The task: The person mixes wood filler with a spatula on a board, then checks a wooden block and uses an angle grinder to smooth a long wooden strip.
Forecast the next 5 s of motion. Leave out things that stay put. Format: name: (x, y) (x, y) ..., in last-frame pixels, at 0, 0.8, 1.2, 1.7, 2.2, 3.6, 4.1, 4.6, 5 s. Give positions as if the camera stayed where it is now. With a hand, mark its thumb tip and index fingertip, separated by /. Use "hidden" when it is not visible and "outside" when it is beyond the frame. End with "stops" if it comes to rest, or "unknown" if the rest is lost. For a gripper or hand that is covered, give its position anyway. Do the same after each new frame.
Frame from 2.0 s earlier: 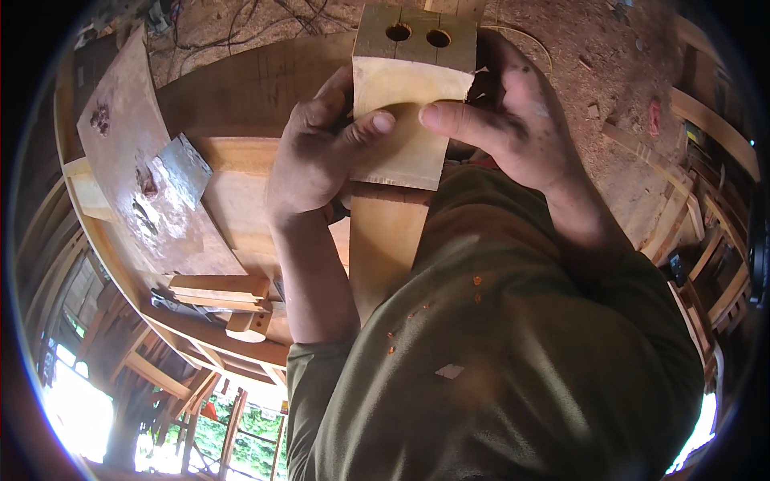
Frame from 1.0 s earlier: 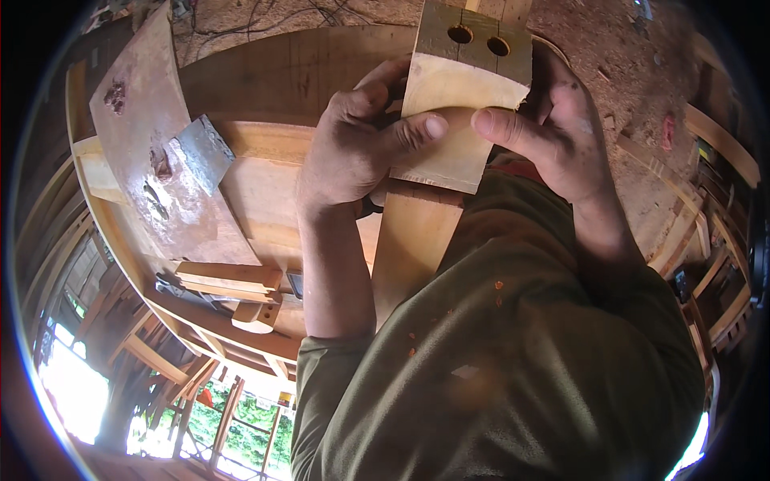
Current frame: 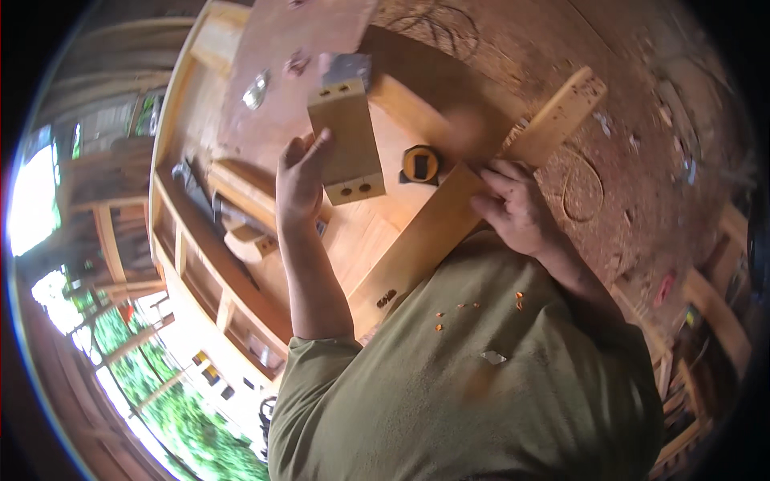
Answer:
wooden block with drilled holes: (346, 142) (345, 260) stops
long thin wooden strip: hidden hidden hidden hidden hidden (450, 472) (471, 468) (472, 476) outside
left hand: (322, 130)/(334, 132) (315, 179)/(312, 169) (532, 148)/(533, 121) (537, 193)/(534, 188) (588, 222)/(583, 213) (503, 420)/(509, 414) (447, 408)/(448, 401) (433, 392)/(431, 386) (443, 417)/(443, 411)
right hand: (479, 197)/(478, 164) (553, 224)/(550, 220) (600, 337)/(594, 328) (590, 340)/(589, 333) (441, 357)/(435, 346) (417, 455)/(420, 452) (466, 456)/(468, 456) (459, 463)/(458, 456) (419, 466)/(417, 464)

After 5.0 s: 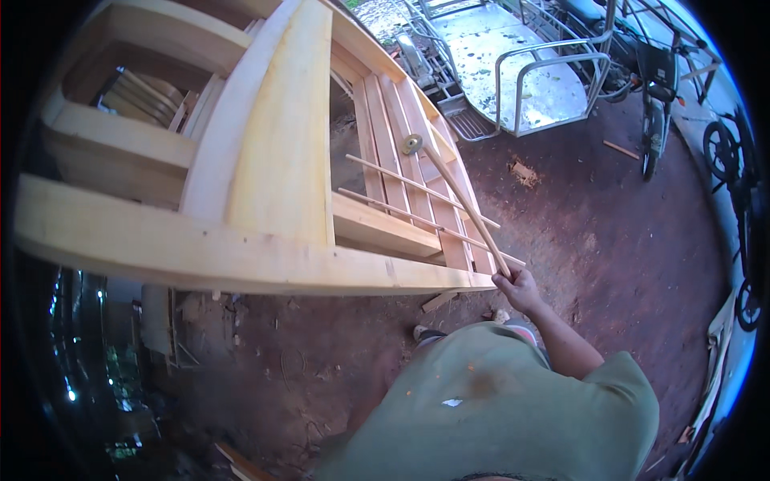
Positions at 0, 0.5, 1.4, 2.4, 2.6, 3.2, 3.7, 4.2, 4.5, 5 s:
long thin wooden strip: (467, 207) (383, 373) (279, 453) (190, 388) (194, 392) (194, 403) (217, 437) (259, 459) (291, 459) (296, 454)
left hand: (404, 350)/(404, 353) (319, 366)/(336, 366) outside (219, 403)/(232, 403) (211, 403)/(224, 409) (219, 409)/(224, 412) (223, 424)/(230, 427) (247, 440)/(249, 436) (270, 443)/(272, 440) (268, 442)/(269, 442)
right hand: (494, 274)/(498, 279) (455, 353)/(464, 349) (266, 415)/(265, 413) (193, 389)/(197, 392) (175, 366)/(178, 371) (179, 388)/(180, 390) (212, 408)/(215, 407) (255, 454)/(257, 452) (302, 463)/(305, 462) (332, 456)/(337, 458)

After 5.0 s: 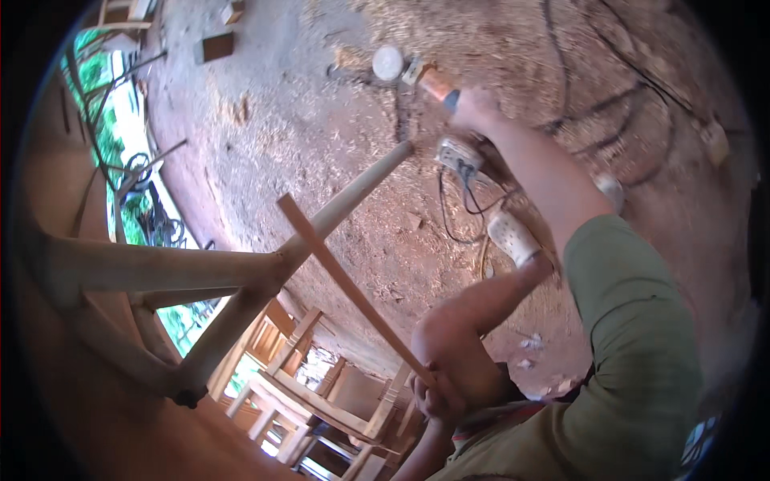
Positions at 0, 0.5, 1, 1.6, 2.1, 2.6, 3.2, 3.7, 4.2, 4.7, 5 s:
long thin wooden strip: (353, 295) (542, 337) outside outside outside outside outside outside outside outside outside
orange and black corded angle grinder: (433, 84) outside outside outside outside outside outside outside outside outside outside
left hand: (440, 374)/(440, 372) (505, 410)/(500, 403) outside outside outside outside outside outside outside outside outside
right hand: (459, 120)/(465, 99) outside/(614, 449) outside outside outside outside outside outside outside outside outside

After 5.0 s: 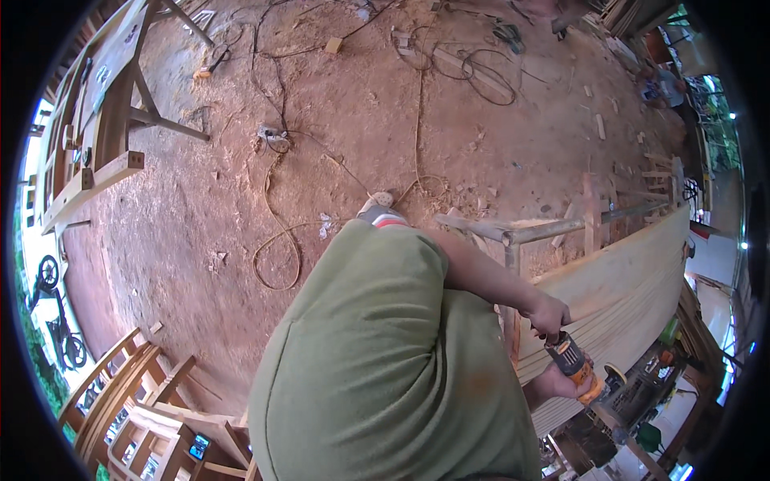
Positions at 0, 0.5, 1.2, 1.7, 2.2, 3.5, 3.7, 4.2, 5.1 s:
long thin wooden strip: (591, 327) (592, 299) (583, 135) (677, 254) (578, 258) (604, 354) (604, 350) (523, 245) (244, 107)
orange and black corded angle grinder: (577, 369) (591, 375) (608, 393) (603, 405) (577, 396) (529, 375) (538, 374) (547, 345) (537, 272)
white extension socket box: (272, 135) (272, 135) (276, 142) (293, 164) (327, 180) hidden hidden (343, 162) (343, 162)
left hand: (550, 346)/(546, 337) (535, 307)/(532, 312) (522, 213)/(519, 213) (602, 305)/(592, 301) (523, 282)/(521, 281) (511, 350)/(512, 346) (512, 349)/(514, 342) (453, 257)/(437, 255) (269, 165)/(264, 174)
right hand: (589, 375)/(592, 363) (601, 376)/(603, 371) (615, 400)/(614, 402) (611, 410)/(608, 414) (587, 399)/(588, 392) (537, 382)/(537, 375) (544, 379)/(545, 372) (561, 345)/(558, 333) (555, 266)/(548, 254)

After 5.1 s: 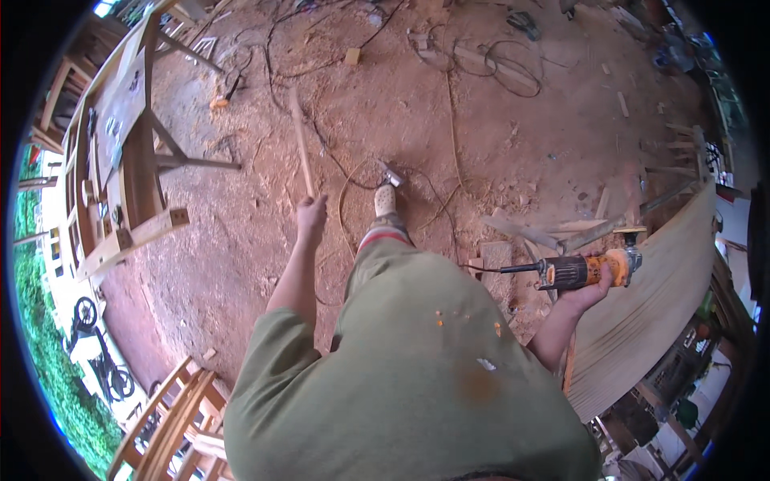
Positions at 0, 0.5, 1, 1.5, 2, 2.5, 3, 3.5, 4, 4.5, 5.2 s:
long thin wooden strip: (302, 147) (511, 163) (473, 190) (450, 172) (406, 196) stops
orange and black corded angle grinder: (590, 271) (533, 191) (517, 186) (497, 188) (487, 189) (490, 197) (488, 194) (485, 183) (482, 181) stops
left hand: (324, 193)/(320, 203) (464, 202)/(457, 197) (457, 205)/(461, 211) (438, 210)/(435, 212) (374, 210)/(371, 209) (403, 178)/(404, 177) (415, 183)/(413, 182) (396, 169)/(388, 169) (410, 159)/(405, 161) (451, 194)/(449, 193) (446, 187)/(448, 188)
right hand: (605, 264)/(598, 253) (539, 184)/(530, 172) (519, 179)/(516, 170) (498, 185)/(498, 177) (489, 184)/(490, 179) (498, 190)/(497, 185) (497, 187)/(495, 182) (494, 174)/(491, 171) (487, 173)/(484, 172) stops

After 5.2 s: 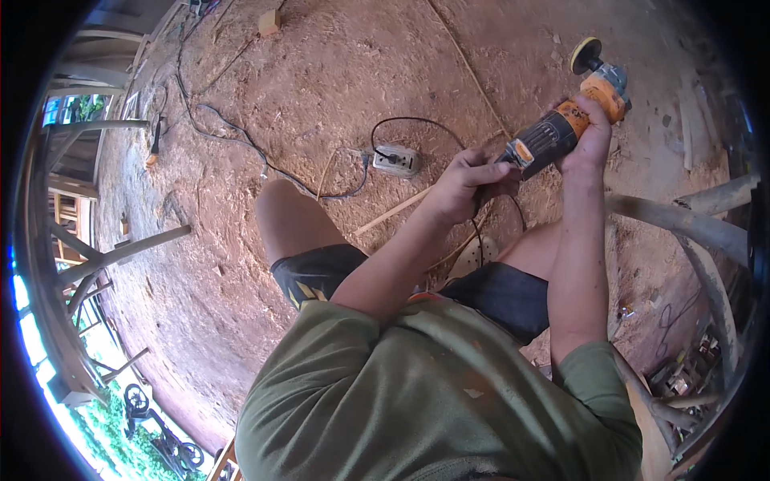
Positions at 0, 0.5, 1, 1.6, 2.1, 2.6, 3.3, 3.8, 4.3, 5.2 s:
long thin wooden strip: (399, 208) (399, 208) (399, 208) (399, 208) (399, 208) (399, 208) (399, 208) (418, 208) (411, 139) hidden
orange and black corded angle grinder: (568, 123) (564, 117) (566, 121) (570, 125) (569, 124) (562, 118) (576, 123) (565, 123) (586, 149) hidden
left hand: (503, 160)/(508, 162) (386, 157)/(371, 161) (372, 145)/(368, 150) (381, 145)/(371, 148) (397, 154)/(385, 153) (424, 128)/(404, 137) (496, 158)/(496, 162) (401, 223)/(403, 216) (387, 202)/(385, 206) outside
right hand: (576, 97)/(571, 98) (568, 91)/(566, 90) (581, 94)/(574, 93) (582, 99)/(573, 97) (582, 101)/(575, 97) (566, 94)/(560, 93) (583, 100)/(579, 100) (571, 101)/(566, 99) (585, 135)/(579, 129) unknown

